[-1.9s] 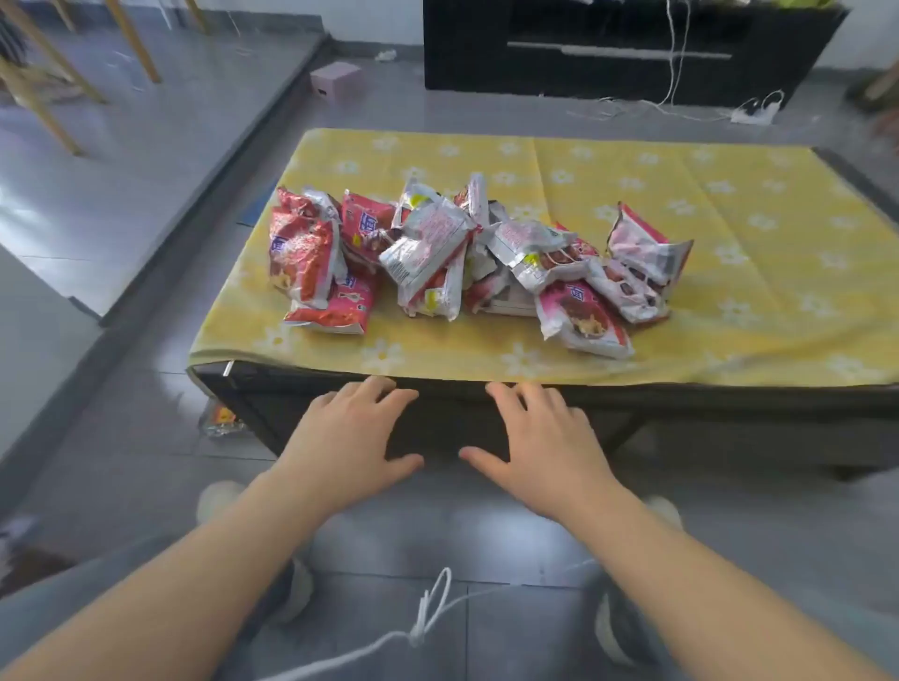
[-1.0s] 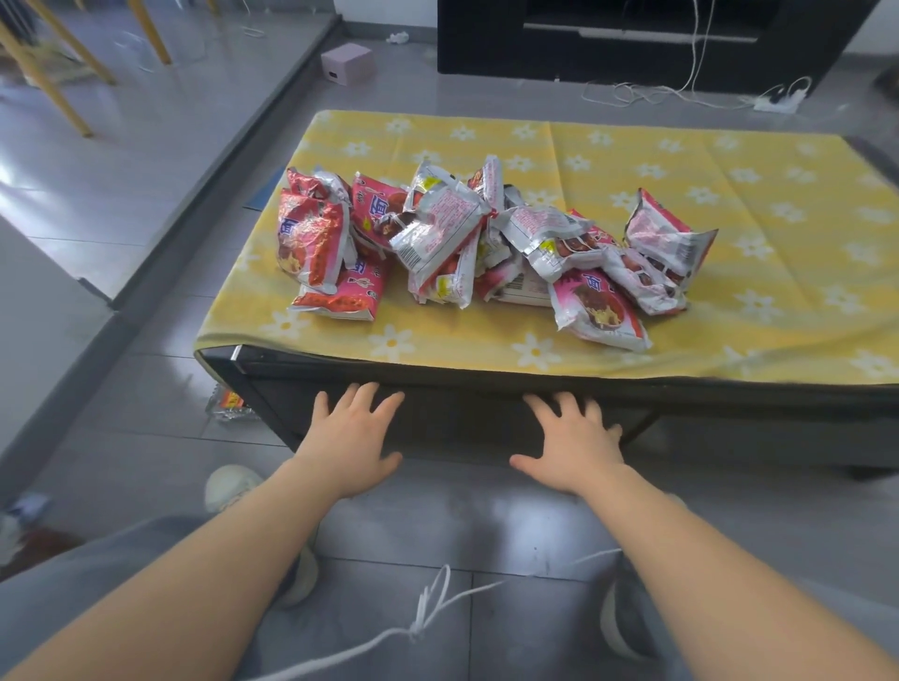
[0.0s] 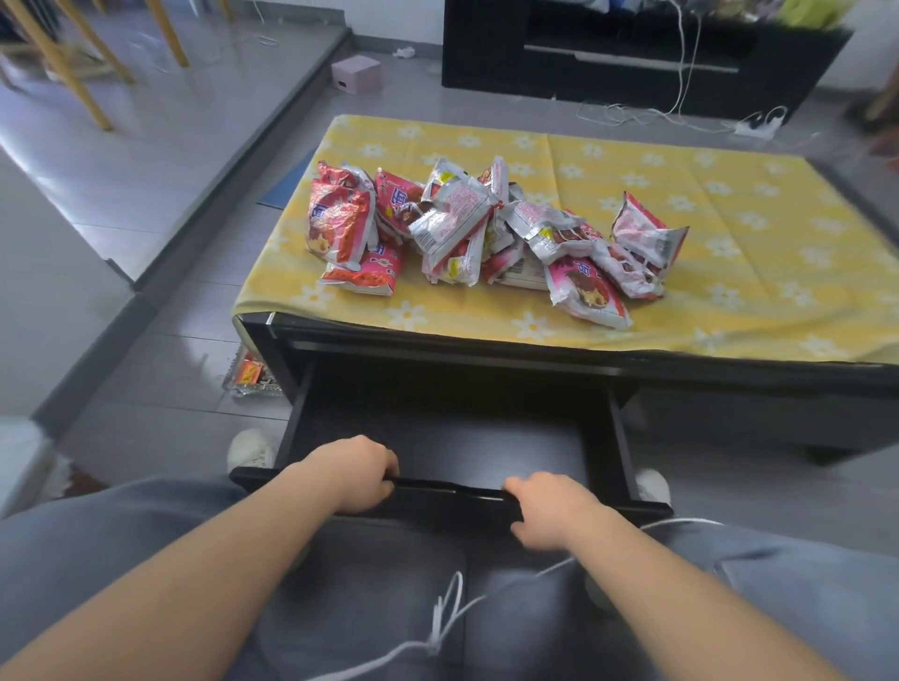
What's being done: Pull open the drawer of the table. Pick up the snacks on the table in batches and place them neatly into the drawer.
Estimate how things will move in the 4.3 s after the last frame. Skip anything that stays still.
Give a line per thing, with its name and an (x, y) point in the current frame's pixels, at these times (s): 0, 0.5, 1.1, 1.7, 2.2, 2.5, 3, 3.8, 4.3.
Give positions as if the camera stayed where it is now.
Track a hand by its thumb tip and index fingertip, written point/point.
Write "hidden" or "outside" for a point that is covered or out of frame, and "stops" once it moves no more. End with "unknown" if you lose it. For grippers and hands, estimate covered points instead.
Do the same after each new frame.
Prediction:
black wooden drawer: (452, 447) (453, 469) (456, 495) (456, 473) stops
pink and silver snack packet: (452, 216) (452, 216) (452, 216) (452, 216) (452, 216) (452, 216) (463, 210) (440, 222) (438, 297)
pink and silver snack packet: (551, 232) (551, 232) (551, 232) (551, 232) (551, 232) (551, 232) (534, 229) (561, 233) (532, 284)
left hand: (389, 482)/(393, 477) (389, 520)/(386, 527) (367, 578)/(373, 594) (422, 477)/(426, 428) (428, 378)/(423, 323) (433, 309)/(427, 258) (461, 242)/(453, 185) (403, 220)/(405, 189) (443, 292)/(441, 288)
right hand: (516, 524)/(513, 494) (510, 581)/(481, 546) (514, 621)/(487, 596) (467, 485)/(481, 417) (459, 373)/(484, 303) (494, 282)/(516, 225) (523, 258)/(541, 212) (599, 227)/(557, 234) (574, 258)/(517, 267)

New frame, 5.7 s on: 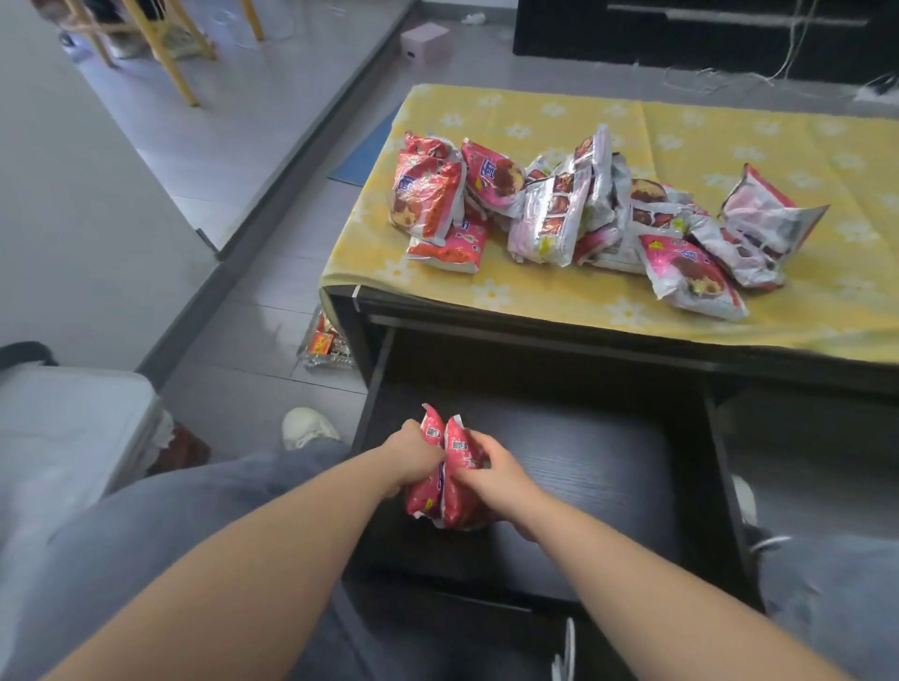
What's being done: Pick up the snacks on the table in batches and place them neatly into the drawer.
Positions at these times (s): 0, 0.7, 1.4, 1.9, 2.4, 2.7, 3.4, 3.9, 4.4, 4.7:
pink and silver snack packet: (427, 466) (357, 521) (369, 525) stops
pink and silver snack packet: (461, 475) (388, 517) stops
pink and silver snack packet: (549, 215) (549, 215) (549, 215) (549, 215) (569, 203) (566, 205) (552, 273) (533, 348) (503, 363) (501, 383)
pink and silver snack packet: (691, 277) (691, 277) (691, 277) (691, 277) (674, 279) (653, 285) (600, 287) (560, 335) (561, 358) (542, 374)
left hand: (446, 453)/(424, 441) (402, 452)/(392, 445) (476, 388)/(474, 342) (577, 307)/(578, 264) (580, 253)/(561, 196) (551, 260)/(552, 199) (530, 312)/(532, 257) (497, 274)/(532, 322) (483, 343)/(499, 338) (492, 346)/(506, 342)
right hand: (450, 469)/(459, 431) (380, 528)/(393, 474) (474, 417)/(494, 361) (635, 300)/(652, 257) (617, 304)/(652, 277) (630, 316)/(686, 260) (586, 325)/(624, 254) (542, 380)/(572, 290) (531, 390)/(573, 321) (511, 410)/(556, 330)

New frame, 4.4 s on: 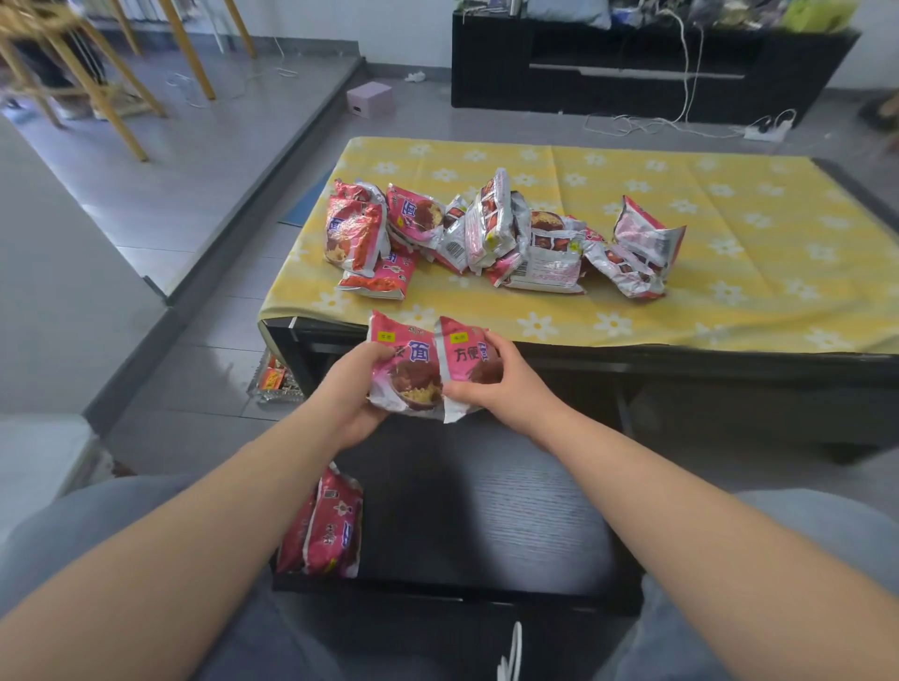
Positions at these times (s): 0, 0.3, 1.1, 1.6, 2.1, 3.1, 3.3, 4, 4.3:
pink and silver snack packet: (405, 368) (403, 384) (369, 534) (350, 539) (350, 537) (358, 511) stops
pink and silver snack packet: (471, 365) (454, 380) (405, 533) (384, 536) stops
pink and silver snack packet: (490, 220) (490, 220) (490, 220) (490, 220) (490, 220) (490, 220) (490, 220) (485, 201) (505, 198)
pink and silver snack packet: (624, 270) (624, 270) (624, 270) (624, 270) (624, 270) (624, 270) (624, 270) (609, 244) (613, 248)
left hand: (399, 356)/(414, 351) (406, 358)/(422, 355) (405, 468)/(378, 492) (368, 486)/(354, 485) (375, 477)/(357, 470) (506, 328)/(501, 290) (538, 301)/(534, 262) (520, 251)/(521, 218) (520, 235)/(520, 192)
right hand: (441, 394)/(482, 333) (423, 412)/(467, 342) (421, 563)/(405, 462) (396, 558)/(390, 498) (384, 554)/(387, 495) (576, 315)/(593, 268) (600, 300)/(615, 253) (630, 256)/(630, 237) (640, 243)/(625, 239)

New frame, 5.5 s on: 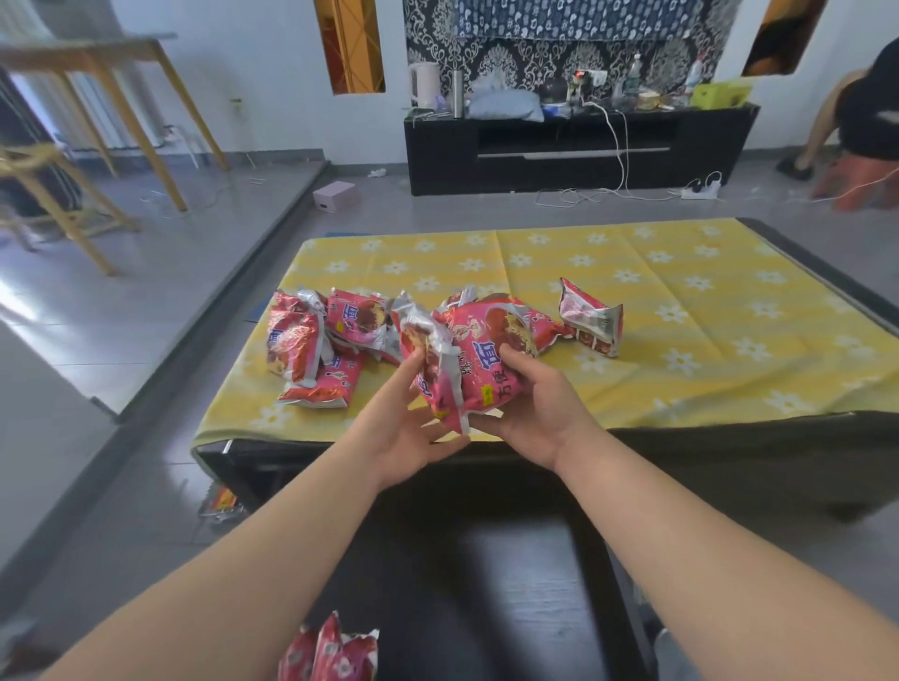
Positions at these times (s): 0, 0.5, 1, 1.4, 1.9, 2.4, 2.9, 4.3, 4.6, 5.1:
pink and silver snack packet: (431, 361) (400, 393) (373, 422) (330, 497) (370, 636) outside outside (362, 670) stops
pink and silver snack packet: (487, 351) (490, 339) (412, 420) (383, 503) (414, 632) (409, 675) outside (403, 670) stops
left hand: (435, 354)/(449, 377) (400, 374)/(379, 380) (397, 402)/(398, 405) (379, 502)/(343, 489) (375, 619)/(373, 610) (366, 651)/(355, 649) (367, 675)/(339, 623) (424, 478)/(404, 414) (449, 413)/(430, 357) (468, 338)/(437, 306)
right hand: (493, 351)/(471, 351) (497, 345)/(502, 328) (431, 398)/(425, 413) (387, 507)/(410, 452) (402, 658)/(414, 605) outside/(394, 632) outside/(362, 652) (437, 457)/(453, 403) (472, 393)/(486, 351) (495, 378)/(488, 325)

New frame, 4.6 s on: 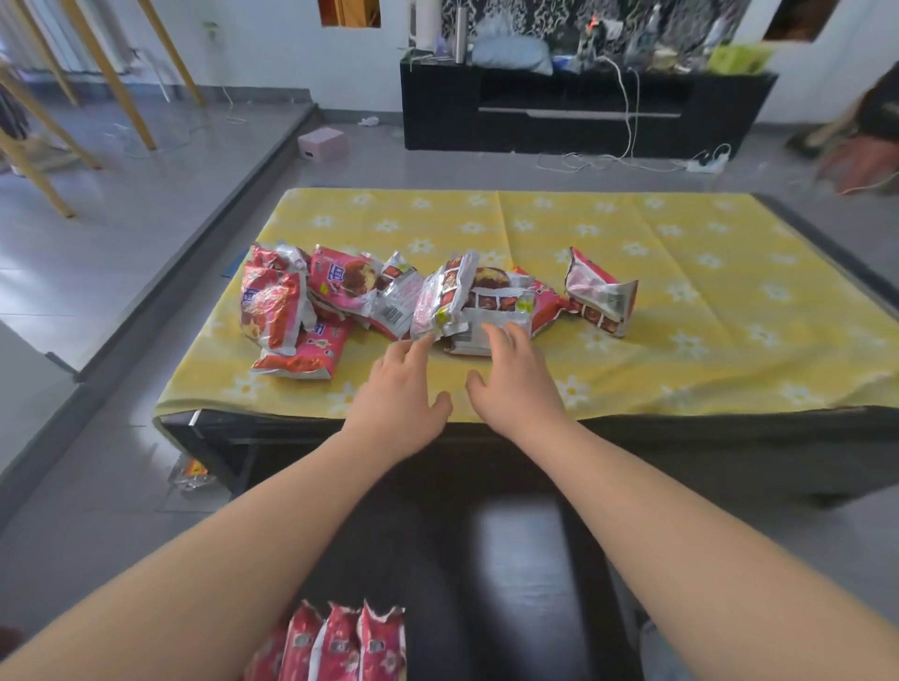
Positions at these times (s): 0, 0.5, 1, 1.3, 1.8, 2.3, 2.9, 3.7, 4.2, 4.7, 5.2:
pink and silver snack packet: (444, 296) (455, 285) (446, 294) (423, 344) (397, 368) (402, 449) (373, 453) (370, 478) (372, 485) (375, 563) (400, 584)
pink and silver snack packet: (492, 320) (486, 322) (491, 350) (512, 346) (488, 352) (463, 409) (451, 417) (419, 486) (412, 503) (389, 540) (419, 572)
left hand: (446, 392)/(427, 329) (469, 309)/(435, 271) (427, 318)/(432, 299) (401, 345)/(420, 331) (356, 370)/(383, 366) (373, 425)/(394, 430) (349, 431)/(363, 435) (336, 455)/(360, 447) (353, 501)/(372, 471) (373, 513)/(380, 511) (393, 542)/(397, 527)
right hand: (471, 371)/(488, 324) (495, 354)/(490, 295) (468, 373)/(520, 324) (496, 314)/(516, 325) (537, 291)/(453, 320) (477, 377)/(450, 381) (470, 393)/(441, 399) (430, 464)/(414, 465) (411, 502)/(391, 477) (393, 529)/(370, 539) (411, 541)/(411, 531)

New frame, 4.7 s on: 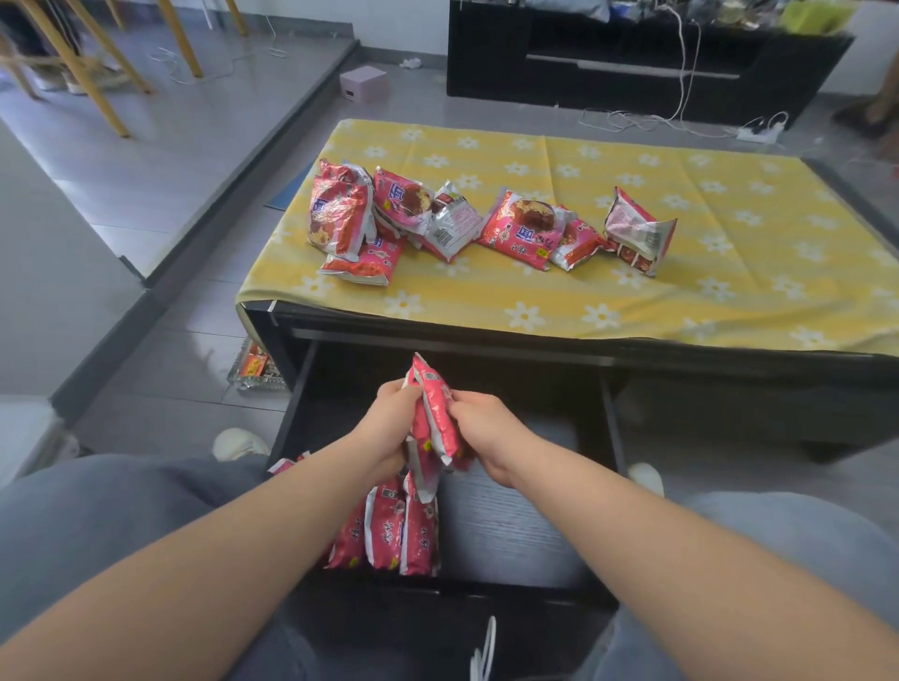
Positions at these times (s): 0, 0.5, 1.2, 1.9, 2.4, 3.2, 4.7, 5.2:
pink and silver snack packet: (420, 438) (440, 456) (453, 522) (439, 527) (437, 524) (439, 525) (468, 468) hidden
pink and silver snack packet: (438, 411) (459, 444) (477, 521) (465, 538) (463, 534) (467, 535) (486, 472) hidden
left hand: (426, 390)/(428, 395) (440, 416)/(441, 410) (456, 491)/(446, 483) (443, 510)/(418, 482) (404, 457)/(381, 436) (404, 454)/(372, 444) (524, 255)/(526, 225) (525, 240)/(552, 200)
right hand: (443, 402)/(423, 409) (456, 416)/(452, 415) (462, 486)/(463, 487) (428, 488)/(437, 486) (428, 481)/(446, 481) (433, 456)/(454, 444) (559, 261)/(568, 230) (565, 249)/(579, 237)

